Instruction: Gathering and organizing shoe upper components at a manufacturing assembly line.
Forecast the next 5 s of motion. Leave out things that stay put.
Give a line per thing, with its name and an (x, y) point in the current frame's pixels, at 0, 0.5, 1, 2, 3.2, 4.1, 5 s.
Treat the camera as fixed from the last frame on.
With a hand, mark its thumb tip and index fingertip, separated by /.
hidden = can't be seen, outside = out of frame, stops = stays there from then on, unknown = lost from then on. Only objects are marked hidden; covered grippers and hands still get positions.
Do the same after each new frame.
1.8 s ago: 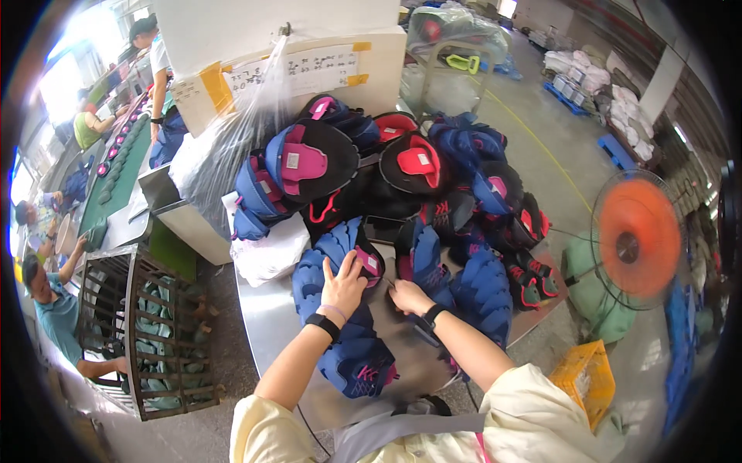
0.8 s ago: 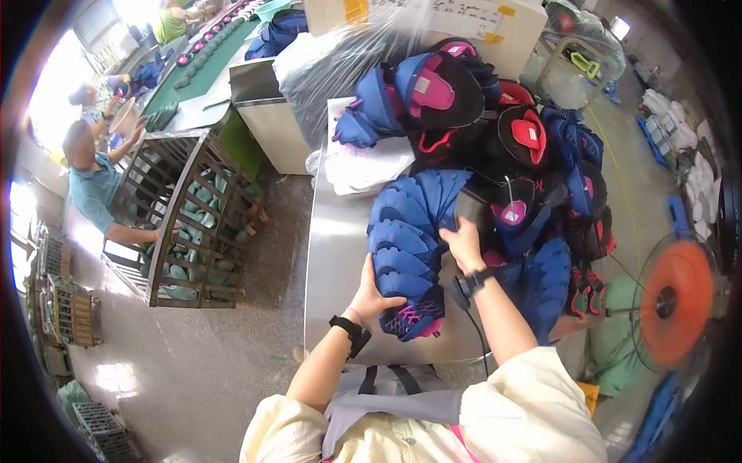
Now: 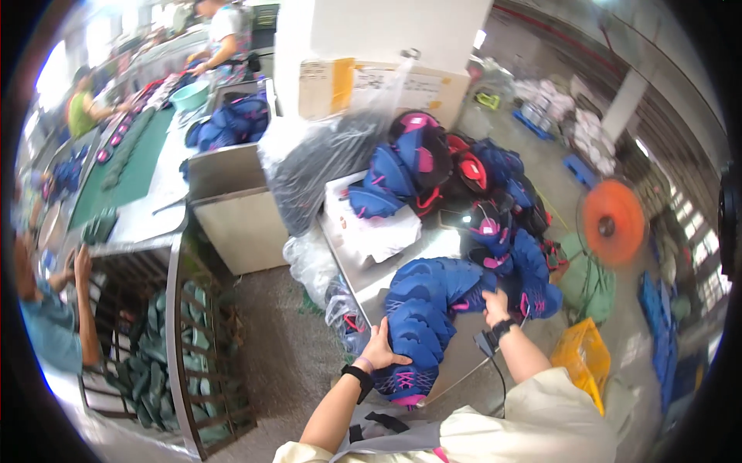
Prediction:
stack of blue shoe uppers: (422, 315) (413, 306) (385, 173) (223, 132) stops
stack of blue shoe uppers: (530, 269) (530, 269) (530, 269) hidden (521, 255) (441, 312) outside
small black thread snips: hidden hidden hidden (210, 118) hidden hidden outside
left hand: (407, 365)/(379, 317) (386, 348)/(389, 301) (313, 225)/(312, 200) (187, 174)/(177, 170) (471, 239)/(479, 216) (351, 374)/(351, 376) outside
right hand: (479, 291)/(480, 290) (441, 282)/(446, 271) (377, 177)/(382, 167) (203, 125)/(204, 125) (514, 331)/(516, 331) (479, 349)/(477, 352) outside

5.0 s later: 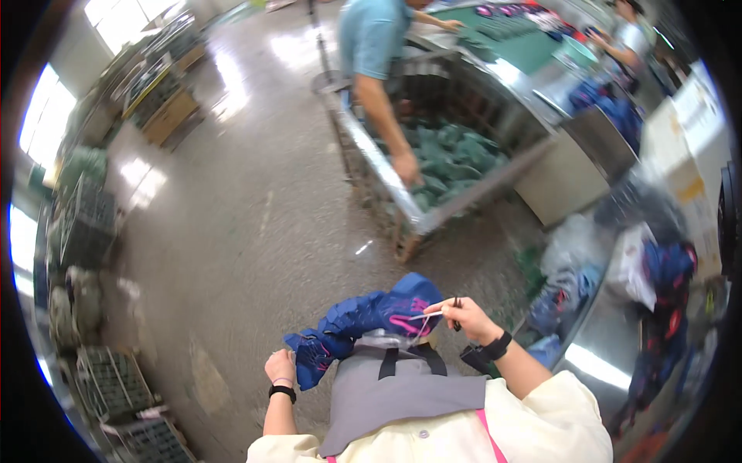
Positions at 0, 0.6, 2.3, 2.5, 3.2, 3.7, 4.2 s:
stack of blue shoe uppers: (362, 322) (216, 192) (239, 9) outside outside outside outside
white tie string: (420, 318) (275, 188) outside outside outside outside outside
small black thread snips: (457, 310) (302, 159) hidden hidden hidden hidden hidden
left hand: (291, 350)/(287, 355) (206, 262)/(210, 256) (213, 59)/(215, 58) (237, 32)/(238, 32) outside outside outside
right hand: (443, 309)/(432, 311) (295, 157)/(296, 163) outside outside outside outside outside

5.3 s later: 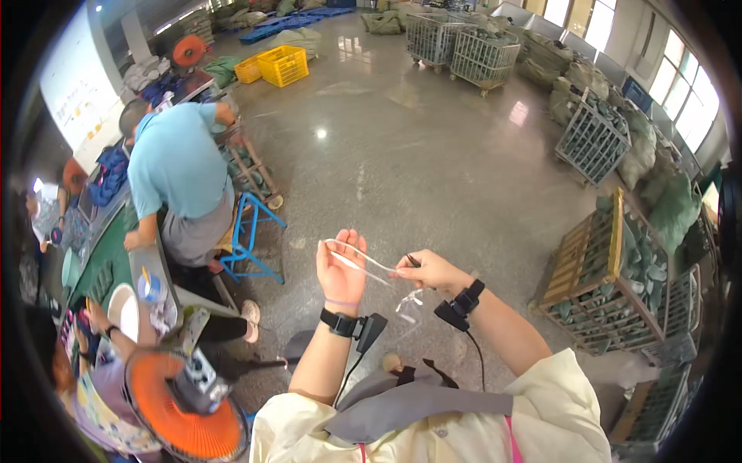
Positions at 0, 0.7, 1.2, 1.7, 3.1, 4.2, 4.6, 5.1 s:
white tie string: (377, 269) (341, 131) (327, 93) (288, 72) (220, 69) (189, 83) (164, 88) (154, 105)
small black thread snips: (413, 262) (363, 134) (335, 90) hidden (218, 66) hidden hidden hidden
left hand: (318, 249)/(331, 255) (313, 115)/(308, 115) (329, 91)/(323, 90) (285, 71)/(286, 75) (220, 73)/(216, 74) (186, 84)/(186, 86) (158, 90)/(157, 90) (149, 108)/(147, 108)
right hand: (399, 274)/(401, 280) (361, 137)/(363, 141) (335, 90)/(338, 91) (291, 71)/(289, 73) (217, 67)/(217, 68) (189, 86)/(189, 86) (198, 72)/(199, 73) (239, 84)/(240, 85)

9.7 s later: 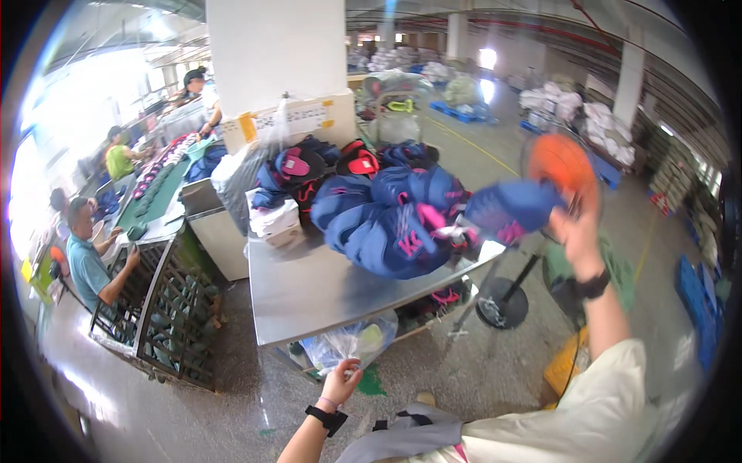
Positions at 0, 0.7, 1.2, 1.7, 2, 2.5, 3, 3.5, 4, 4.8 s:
white tie string: hidden hidden (270, 344) (319, 341) (307, 333) hidden hidden hidden hidden (336, 324)
bundle of blue shoe uppers: (400, 220) (340, 256) (317, 266) (316, 263) (318, 254) (323, 259) stops
white tie string: (448, 234) (407, 284) (358, 300) (367, 303) (378, 281) (383, 280) (376, 298) (381, 300) (407, 302) (429, 283)
small black thread snips: hidden (430, 236) hidden hidden hidden hidden hidden (390, 292) hidden hidden
left hand: (361, 373)/(356, 363) (382, 307)/(352, 298) (310, 306)/(298, 285) (357, 310)/(352, 292) (352, 308)/(344, 288) (369, 295)/(366, 299) (369, 297)/(368, 299) (372, 301)/(370, 302) (373, 301)/(374, 302) (390, 304)/(396, 298)
right hand: (549, 212)/(551, 201) (424, 245)/(424, 242) (403, 244)/(405, 242) (373, 299)/(377, 300) (400, 277)/(400, 276) (405, 264)/(400, 266) (386, 290)/(388, 291) (386, 301)/(393, 304) (444, 297)/(443, 299) (424, 272)/(422, 278)

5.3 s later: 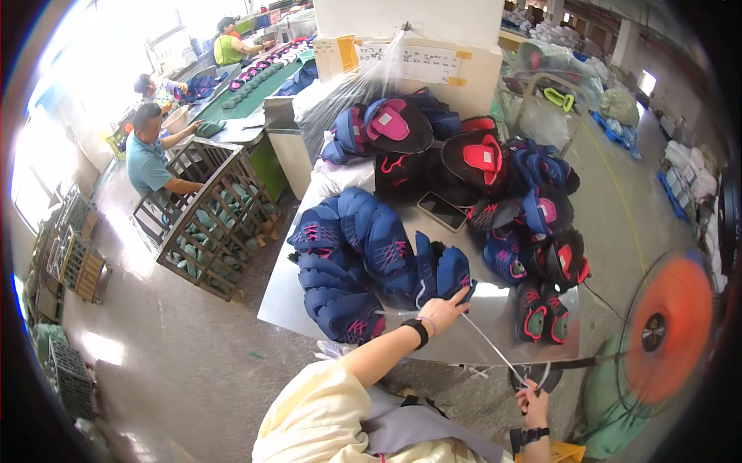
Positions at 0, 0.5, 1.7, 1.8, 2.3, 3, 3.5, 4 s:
bundle of blue shoe uppers: (359, 264) (347, 248) (321, 256) (323, 257) (328, 248) (338, 267) (337, 269) (329, 273)
smaller stack of blue shoe uppers: hidden hidden (406, 230) (405, 239) (408, 250) (432, 238) stops
white tie string: (499, 353) (433, 333) (359, 223) (354, 216) (366, 212) (421, 164) (371, 144) (371, 144)
left hand: (453, 313)/(467, 306) (325, 213)/(314, 206) (288, 239)/(297, 218) (293, 238)/(300, 215) (311, 218)/(318, 217) (295, 228)/(301, 230) (293, 245)/(294, 236) (285, 253)/(281, 258)
right hand: (531, 385)/(526, 387) (412, 244)/(407, 239) (358, 232)/(362, 234) (363, 214)/(368, 221) (367, 207)/(369, 209) (466, 190)/(465, 195) (382, 303)/(385, 255) (372, 300)/(378, 253)

